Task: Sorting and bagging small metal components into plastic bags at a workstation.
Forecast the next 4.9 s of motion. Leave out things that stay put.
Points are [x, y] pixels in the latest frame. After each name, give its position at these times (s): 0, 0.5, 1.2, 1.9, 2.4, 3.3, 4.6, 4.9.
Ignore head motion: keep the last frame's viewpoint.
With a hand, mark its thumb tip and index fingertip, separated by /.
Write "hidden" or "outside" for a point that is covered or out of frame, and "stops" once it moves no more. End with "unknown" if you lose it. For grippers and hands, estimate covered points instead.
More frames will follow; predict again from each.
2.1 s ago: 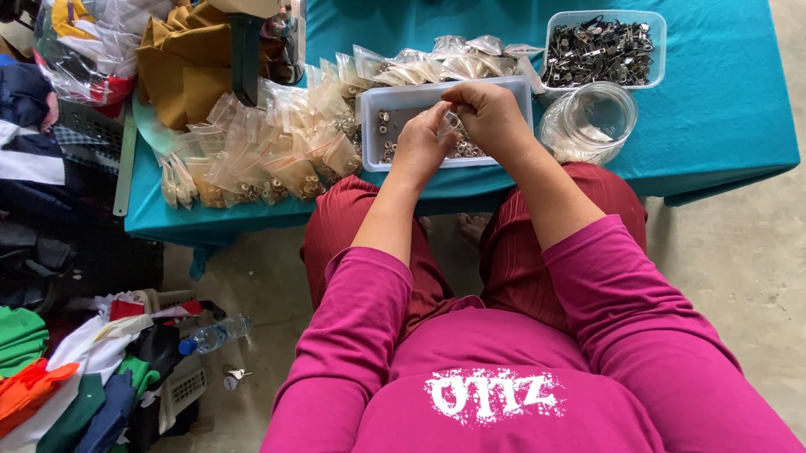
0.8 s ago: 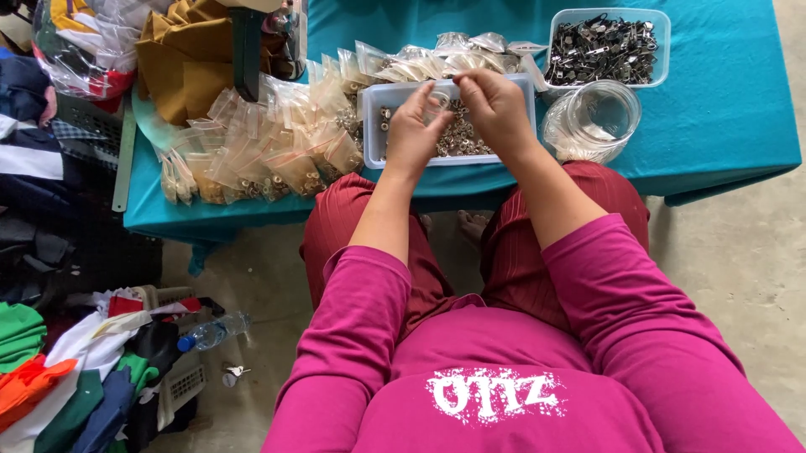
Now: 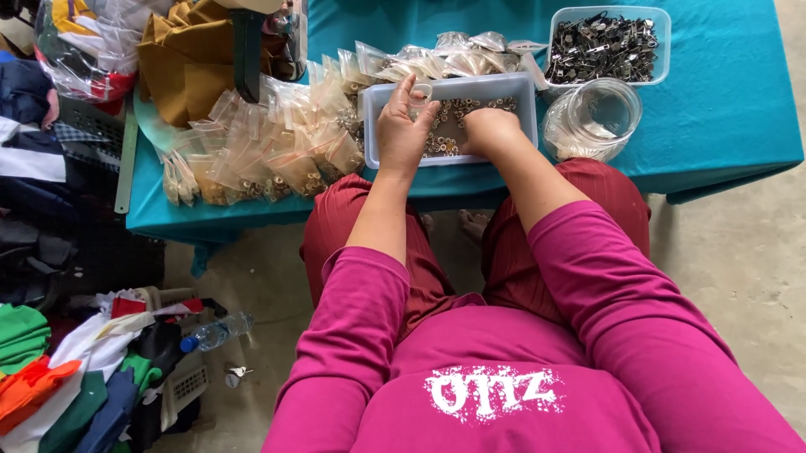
small clear zip bag: [419, 98] [427, 103] [441, 112] [448, 117] [448, 118] [448, 119] [448, 119] [445, 111]
left hand: [435, 103]/[412, 74] [441, 110]/[422, 80] [450, 126]/[438, 89] [457, 132]/[448, 94] [455, 131]/[448, 95] [456, 131]/[450, 96] [456, 131]/[452, 95] [457, 122]/[441, 86]
right hand: [463, 150]/[472, 137] [472, 144]/[458, 148] [466, 99]/[464, 84] [458, 99]/[454, 92] [457, 98]/[453, 93] [459, 100]/[452, 95] [460, 110]/[450, 98] [472, 93]/[465, 87]

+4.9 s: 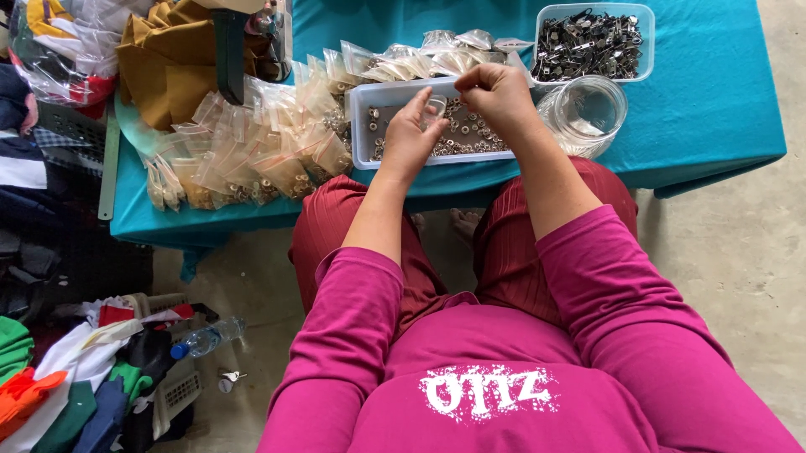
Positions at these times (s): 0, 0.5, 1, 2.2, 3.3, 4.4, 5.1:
small clear zip bag: [435, 111] [434, 121] [443, 108] [508, 36] [515, 36] stops
small clear zip bag: hidden hidden hidden hidden hidden [528, 232] [506, 247]
left hand: [447, 122]/[430, 86] [421, 112]/[418, 73] [456, 125]/[457, 101] [443, 113]/[434, 91] [437, 138]/[435, 110] [515, 231]/[518, 230] [520, 268]/[529, 248]
right hand: [461, 92]/[454, 86] [447, 88]/[437, 96] [453, 77]/[454, 79] [518, 19]/[514, 20] [569, 115]/[560, 117] [559, 240]/[559, 223] [530, 277]/[515, 271]

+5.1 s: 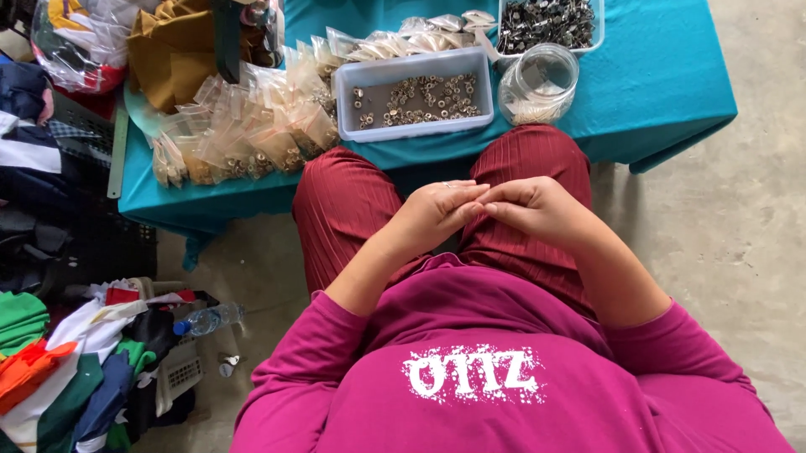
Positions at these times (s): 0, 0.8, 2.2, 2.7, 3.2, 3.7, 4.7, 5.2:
small clear zip bag: [465, 183] [451, 203] [354, 100] [360, 83] [379, 71] [404, 87] [406, 95] [407, 93]
handful of small metal rings: hidden hidden hidden hidden hidden [440, 102] [427, 104] [433, 79]
left hand: [479, 203]/[488, 188] [455, 222]/[461, 213] [360, 94]/[338, 74] [368, 73]/[344, 53] [401, 81]/[368, 50] [417, 101]/[399, 62] [416, 113]/[398, 72] [417, 107]/[400, 78]
right hand: [486, 207]/[473, 204] [462, 214]/[448, 212] [428, 108]/[422, 108] [425, 118]/[443, 100] [434, 128]/[439, 116] [433, 101]/[429, 91] [414, 98]/[413, 88] [435, 82]/[428, 64]

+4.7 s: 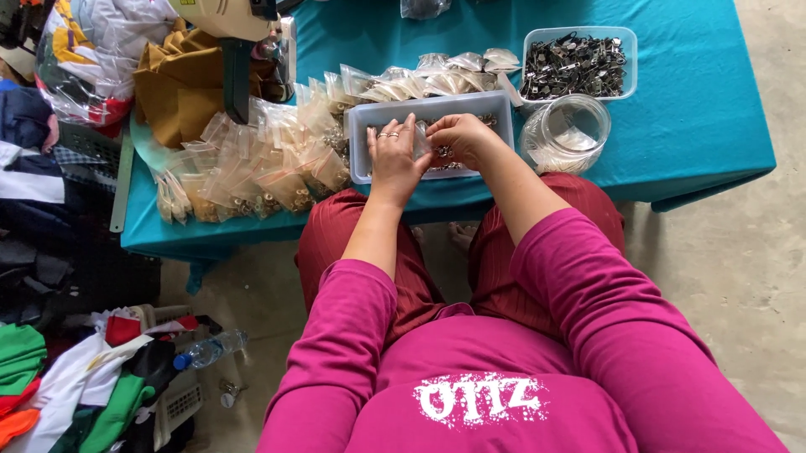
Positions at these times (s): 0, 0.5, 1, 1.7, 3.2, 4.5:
handful of small metal rings: [442, 150] [449, 124] [438, 129] stops
right hand: [429, 143]/[427, 132] [451, 129]/[444, 108] [443, 135]/[434, 117] [433, 132]/[429, 125] [440, 142]/[425, 125] [437, 135]/[423, 123]

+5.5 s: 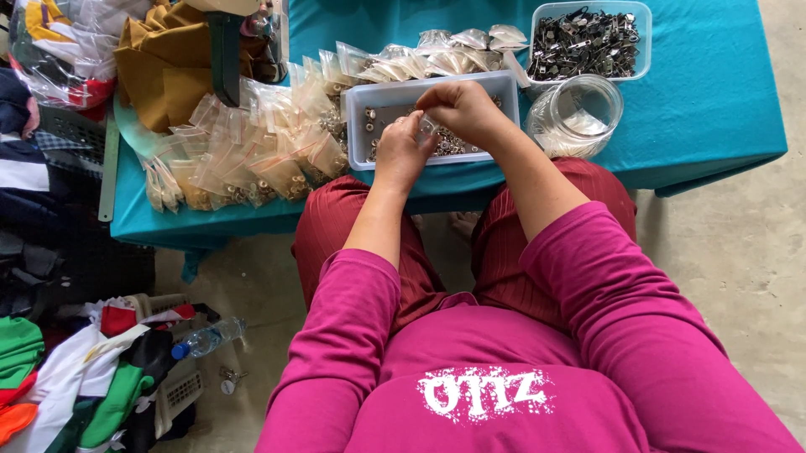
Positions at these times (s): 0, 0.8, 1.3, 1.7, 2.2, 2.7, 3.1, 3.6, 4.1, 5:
small clear zip bag: [426, 128] [407, 106] [420, 121] [423, 124] stops
left hand: [436, 135]/[424, 112] [426, 115]/[400, 91] [433, 131]/[413, 104] [432, 134]/[414, 107] [436, 139]/[422, 110] stops
right hand: [426, 111]/[416, 107] [440, 155]/[440, 147] [452, 143]/[441, 137] [448, 119]/[449, 105] [446, 119]/[437, 109] [446, 121]/[428, 106] [444, 119]/[431, 107] stops

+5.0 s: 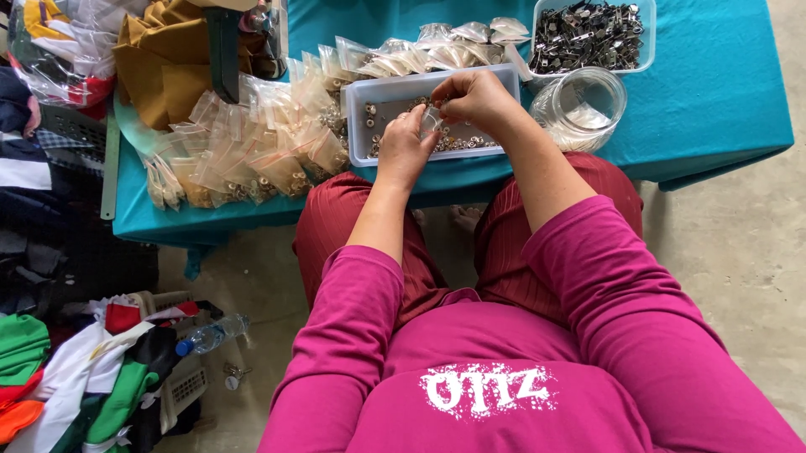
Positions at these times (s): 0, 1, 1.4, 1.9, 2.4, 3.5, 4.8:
small clear zip bag: [429, 121] [431, 121] [431, 120] [432, 121] [418, 102] [433, 103] [447, 40]
left hand: [438, 133]/[425, 104] [439, 134]/[425, 106] [439, 133]/[426, 105] [438, 134]/[425, 106] [431, 111]/[412, 86] [445, 125]/[448, 111] [444, 131]/[432, 100]
right hand: [442, 111]/[430, 100] [443, 116]/[432, 104] [443, 116]/[431, 104] [449, 112]/[432, 103] [461, 108]/[439, 104] [436, 99]/[434, 97] [435, 36]/[431, 26]

